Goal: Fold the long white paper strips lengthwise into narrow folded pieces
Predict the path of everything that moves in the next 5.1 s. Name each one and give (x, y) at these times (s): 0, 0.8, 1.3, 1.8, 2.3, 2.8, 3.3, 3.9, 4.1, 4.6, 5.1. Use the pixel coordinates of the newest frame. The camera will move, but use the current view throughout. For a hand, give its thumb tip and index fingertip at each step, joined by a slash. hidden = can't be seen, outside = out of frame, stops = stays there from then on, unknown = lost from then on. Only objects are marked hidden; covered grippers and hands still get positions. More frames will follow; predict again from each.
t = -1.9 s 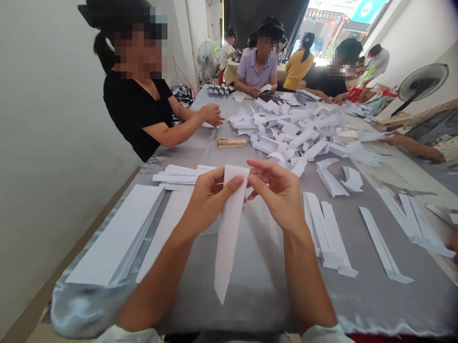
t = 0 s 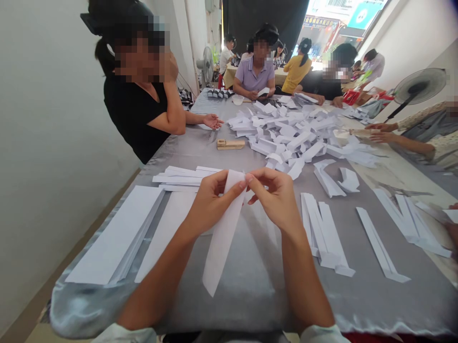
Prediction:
long white paper strip: (225, 227) (224, 239) (207, 250) (181, 217) (227, 130) (222, 129) (209, 138) (200, 147) (214, 148) (213, 152) (203, 170)
left hand: (250, 183)/(246, 188) (237, 176)/(231, 188) (236, 172)/(228, 186) unknown
right hand: (244, 176)/(243, 182) (243, 177)/(239, 182) (242, 185)/(228, 180) (241, 183)/(237, 185) (234, 181)/(235, 186) (235, 179)/(232, 186) (235, 177)/(231, 185) (236, 174)/(231, 178) stops

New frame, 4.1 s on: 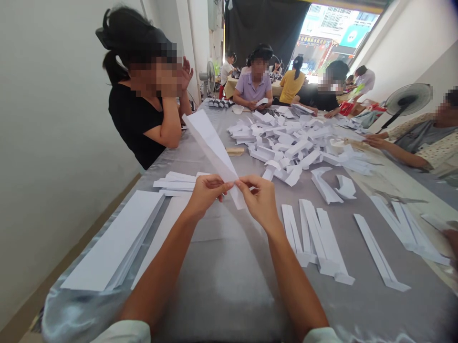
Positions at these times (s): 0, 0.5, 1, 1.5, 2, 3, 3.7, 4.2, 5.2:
long white paper strip: (215, 154) (214, 158) (204, 175) (210, 173) (221, 176) (226, 183) (231, 188) (231, 200) (236, 213)

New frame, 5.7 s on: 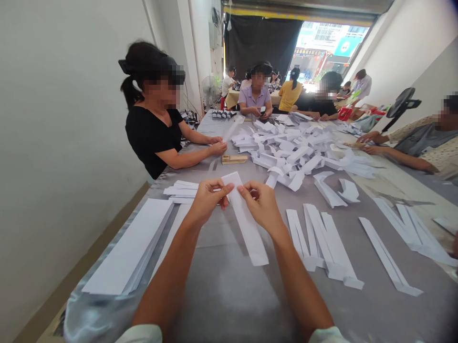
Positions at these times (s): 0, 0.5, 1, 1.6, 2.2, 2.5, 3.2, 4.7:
long white paper strip: (245, 218) (243, 226) (225, 230) (233, 230) (236, 221) (234, 219) (236, 221) (231, 210)
left hand: (237, 185)/(228, 195) (234, 181)/(227, 191) (234, 178)/(229, 195) (230, 175)/(231, 183) (230, 173)/(230, 172) (214, 168)/(218, 167) (231, 186)/(229, 176) (219, 175)/(217, 169)
right hand: (239, 187)/(242, 199) (238, 187)/(246, 202) (242, 181)/(242, 204) (236, 191)/(242, 207) (227, 194)/(226, 192) (231, 191)/(226, 189) (234, 188)/(233, 188) (238, 195)/(226, 184)

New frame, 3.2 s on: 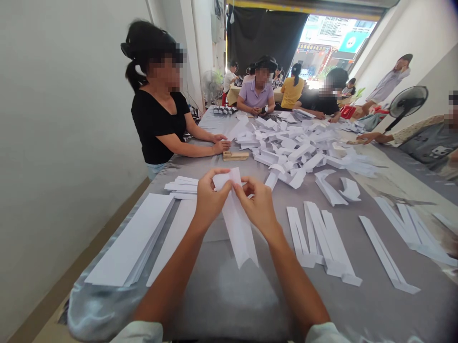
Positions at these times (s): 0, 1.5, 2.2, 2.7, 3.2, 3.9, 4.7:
long white paper strip: (237, 216) (233, 206) (231, 205) (223, 198) (242, 222) (238, 217) (237, 219)
left hand: (232, 182)/(230, 172) (221, 171)/(219, 164) (216, 170)/(207, 162) (201, 166)/(193, 162) (239, 180)/(234, 171) (238, 178)/(237, 172) (237, 176)/(237, 176)
right hand: (236, 184)/(235, 184) (239, 191)/(228, 180) (237, 200)/(223, 184) (253, 213)/(237, 192) (238, 187)/(235, 184) (235, 187)/(236, 189) (236, 186)/(236, 190)

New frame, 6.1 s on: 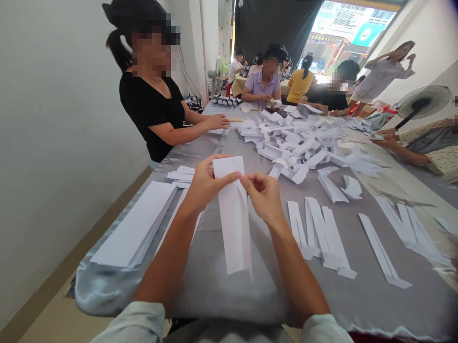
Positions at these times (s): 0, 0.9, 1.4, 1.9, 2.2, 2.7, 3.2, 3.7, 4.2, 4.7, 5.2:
long white paper strip: (233, 212) (232, 200) (231, 192) (232, 187) (225, 178) (211, 171) (228, 180) (232, 176) (233, 170) (233, 164) (233, 161)
left hand: (242, 172)/(233, 160) (242, 169)/(228, 157) (243, 171)/(229, 154) (244, 176)/(232, 160) (233, 170)/(223, 156) (216, 163)/(205, 153) (238, 173)/(228, 158) (244, 176)/(230, 159) (243, 175)/(231, 162) stops
right hand: (240, 176)/(238, 184) (238, 177)/(243, 192) (240, 176)/(247, 193) (241, 176)/(248, 193) (236, 189)/(232, 189) (247, 196)/(234, 188) (244, 180)/(241, 187) (243, 178)/(243, 188) (241, 180)/(241, 190) (239, 181)/(243, 194) (238, 182)/(244, 196)

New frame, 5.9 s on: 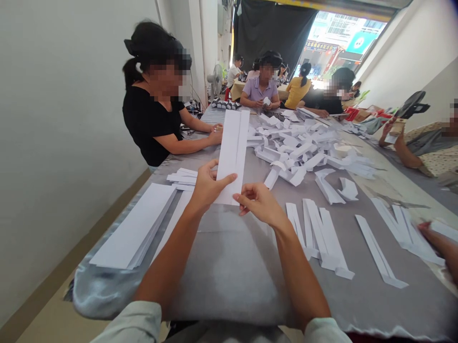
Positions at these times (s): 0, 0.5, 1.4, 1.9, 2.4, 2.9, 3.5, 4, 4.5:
long white paper strip: (233, 157) (246, 149) (265, 213) (243, 225) (243, 213) (243, 202) (237, 198) (225, 193) (239, 224)
left hand: (241, 174)/(232, 165) (243, 179)/(241, 170) (230, 161)/(228, 161) (241, 172)/(238, 166) (240, 176)/(236, 171) (237, 172)/(231, 169) (229, 164)/(223, 161) (214, 158)/(207, 154) (244, 174)/(240, 167)
right hand: (231, 193)/(241, 202) (231, 190)/(240, 197) (238, 185)/(237, 182) (242, 177)/(238, 181) (244, 183)/(241, 176) (244, 185)/(238, 172) (243, 194)/(233, 174) (240, 217)/(227, 187) (249, 171)/(244, 183)

